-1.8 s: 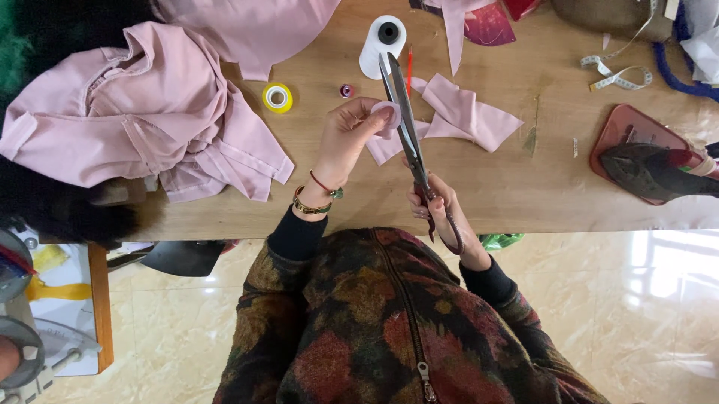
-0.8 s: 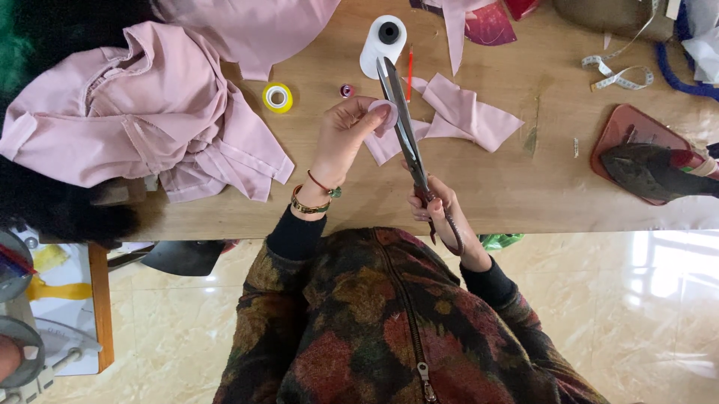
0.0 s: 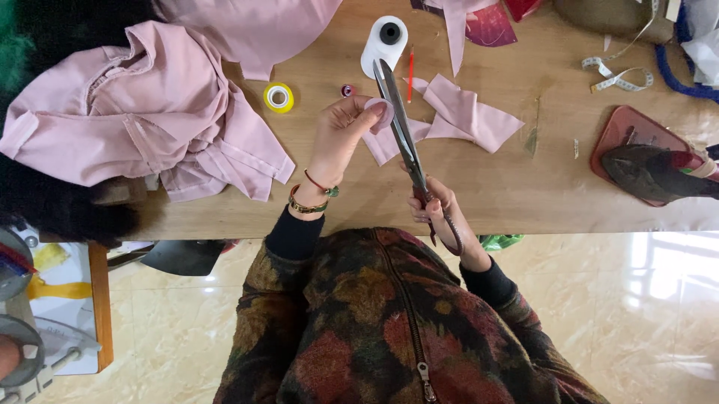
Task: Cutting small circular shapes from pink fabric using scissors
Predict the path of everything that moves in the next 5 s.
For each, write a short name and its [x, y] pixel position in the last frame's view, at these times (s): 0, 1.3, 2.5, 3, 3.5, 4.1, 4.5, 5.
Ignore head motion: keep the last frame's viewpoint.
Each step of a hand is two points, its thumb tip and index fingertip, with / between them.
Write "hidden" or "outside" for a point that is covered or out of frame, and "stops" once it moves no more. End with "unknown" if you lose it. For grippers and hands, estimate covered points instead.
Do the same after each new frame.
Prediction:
large metal tailor scissors: [413, 165] [409, 170] [394, 166] [386, 166] [412, 171] [418, 191] [428, 194] [439, 195]
small pink fabric circle: [379, 112] [349, 94] [340, 103] [343, 111] [335, 102] [326, 104] stops
curved pink fabric offcut: hidden [365, 143] [365, 143] [365, 143] [365, 143] [370, 144] [324, 136] [331, 134]
left hand: [385, 108]/[385, 112] [303, 88]/[349, 77] [343, 114]/[349, 85] [343, 112]/[342, 89] [336, 108]/[332, 86] [367, 144]/[363, 140] [319, 142]/[316, 129] [323, 120]/[322, 110]
right hand: [435, 197]/[413, 194] [433, 200]/[408, 199] [419, 199]/[394, 197] [412, 200]/[389, 199] [429, 204]/[398, 185] [426, 203]/[411, 205] [436, 201]/[424, 210] [446, 201]/[434, 212]

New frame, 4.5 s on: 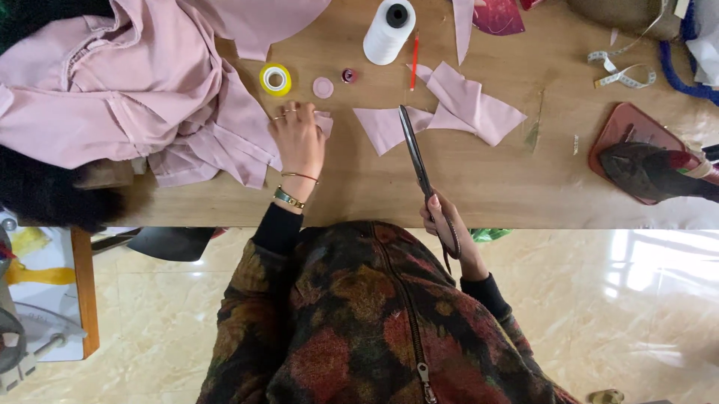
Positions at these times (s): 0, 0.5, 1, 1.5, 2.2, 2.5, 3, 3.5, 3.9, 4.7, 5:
large metal tailor scissors: [425, 185] [440, 187] [437, 182] [439, 180] [438, 182] [438, 182] [439, 181] [456, 208] [428, 182] [424, 176] [433, 184]
small pink fabric circle: [322, 88] [322, 88] [337, 90] [376, 117] [378, 130] [377, 130] [377, 129] [355, 129] [335, 129] stops
left hand: [314, 128]/[311, 114] [319, 105]/[318, 94] [333, 90]/[329, 87] [376, 125]/[374, 111] [375, 130]/[371, 112] [372, 128]/[369, 109] [375, 127]/[369, 111] [373, 149]/[375, 129] [382, 172]/[384, 143] [379, 170]/[384, 144] [373, 163]/[372, 140]
right hand: [433, 193]/[420, 202] [443, 193]/[430, 204] [441, 194]/[426, 197] [441, 192]/[423, 185] [439, 192]/[422, 186] [440, 192]/[422, 186] [439, 190]/[425, 198] [473, 220]/[445, 226] [430, 189]/[418, 199] [423, 184]/[414, 177] [443, 191]/[426, 200]

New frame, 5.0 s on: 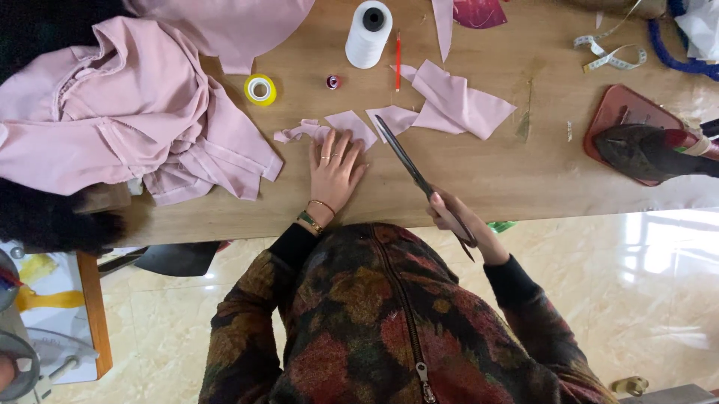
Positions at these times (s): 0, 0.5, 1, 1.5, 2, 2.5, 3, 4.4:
large metal tailor scissors: [422, 183] [441, 187] [431, 169] [457, 134] [447, 132] stops
small pink fabric square: [352, 128] [345, 123] [345, 123] [345, 123] [351, 127] [351, 119] [370, 114] [354, 113]
small pink fabric square: [393, 121] [393, 121] [393, 121] [393, 121] [393, 121] [391, 135] [378, 139] [348, 130]
red pencil: [398, 62] [398, 62] [398, 62] [406, 40] stops
left hand: [365, 166]/[362, 143] [393, 165]/[392, 134] [392, 165]/[392, 135] [373, 151]/[374, 141] [343, 131]/[332, 116] [341, 110]/[345, 104] [353, 109]/[372, 109] [353, 123]/[354, 119]
right hand: [435, 188]/[420, 198] [454, 198]/[439, 210] [435, 181]/[425, 170] [458, 163]/[471, 127] [441, 138]/[443, 121] [397, 137]/[400, 136] [380, 129]/[382, 111] [362, 128]/[367, 121]

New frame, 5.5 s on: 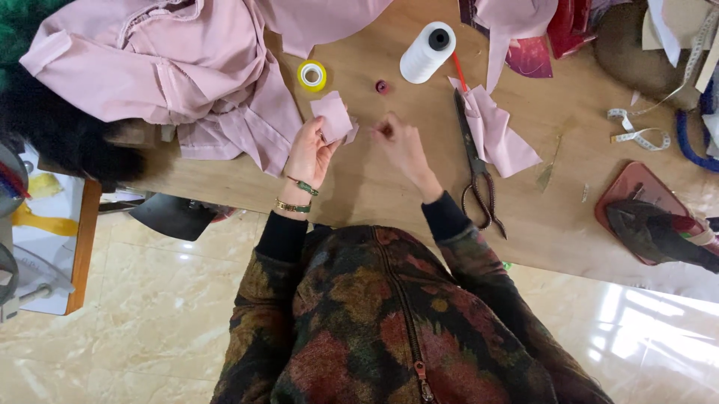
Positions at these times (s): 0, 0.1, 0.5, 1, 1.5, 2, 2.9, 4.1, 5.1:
small pink fabric circle: [376, 138] [377, 138] [371, 123] [373, 122] [377, 120] [381, 121] stops
small pink fabric square: [333, 117] [339, 116] [364, 124] [368, 122] [375, 116] [378, 116] stops
small pink fabric square: [333, 117] [339, 116] [364, 124] [368, 122] [375, 116] [378, 116] stops
left hand: [323, 114]/[328, 109] [331, 115]/[335, 111] [356, 122]/[363, 117] [373, 129]/[376, 115] [370, 117]/[376, 102] [374, 120]/[380, 113] [385, 124]/[387, 115] stops
right hand: [372, 134]/[377, 130] [378, 135]/[382, 128] [371, 128]/[372, 108] [375, 125]/[375, 107] [407, 117]/[401, 106] [386, 121]/[398, 115] [389, 119]/[400, 116] stops

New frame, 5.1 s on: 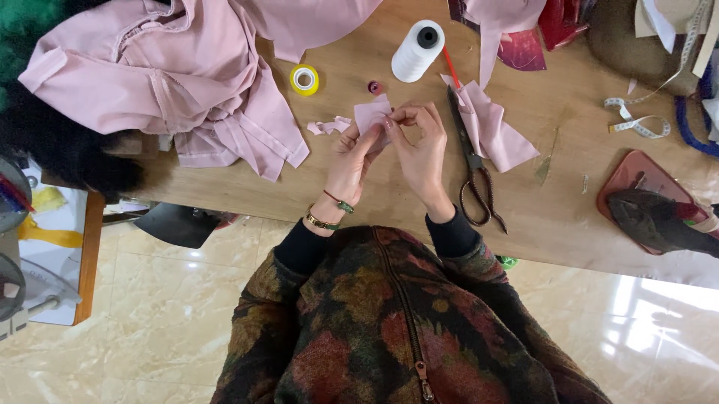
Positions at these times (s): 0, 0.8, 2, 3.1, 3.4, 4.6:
large metal tailor scissors: [472, 159] [472, 159] [472, 159] [475, 161] [474, 163] [459, 149]
small pink fabric circle: [376, 122] [378, 123] [382, 120] [434, 93] [448, 90] [443, 72]
small pink fabric square: [373, 117] [375, 121] [380, 115] [434, 93] [449, 89] [442, 72]
small pink fabric square: [373, 117] [375, 121] [380, 115] [434, 93] [449, 89] [442, 72]
left hand: [378, 124]/[382, 116] [369, 125]/[373, 116] [382, 120]/[386, 115] [433, 99]/[435, 87] [448, 94]/[449, 81] [441, 82]/[441, 68]
right hand: [385, 119]/[392, 118] [411, 111]/[405, 106] [388, 121]/[395, 121] [473, 199]/[493, 167] [463, 197]/[488, 169] [458, 191]/[439, 146]

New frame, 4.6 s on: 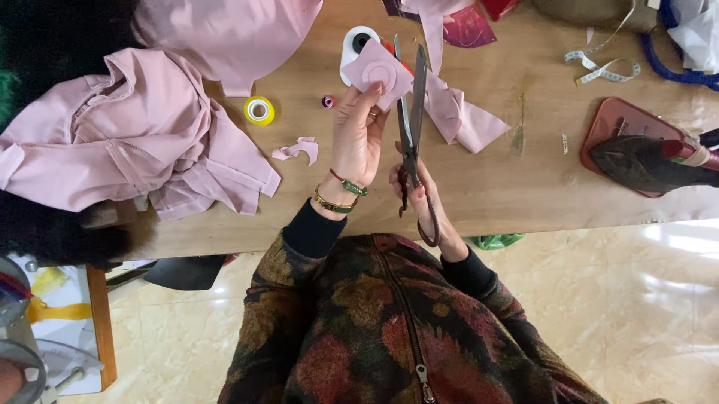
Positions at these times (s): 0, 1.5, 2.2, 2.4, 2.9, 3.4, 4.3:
small pink fabric circle: [379, 76] [379, 87] [388, 94] stops
small pink fabric square: [377, 76] [376, 83] [384, 90] stops
small pink fabric square: [377, 76] [376, 83] [384, 90] stops
left hand: [380, 87]/[377, 73] [373, 85]/[382, 69] [381, 89]/[388, 78] stops

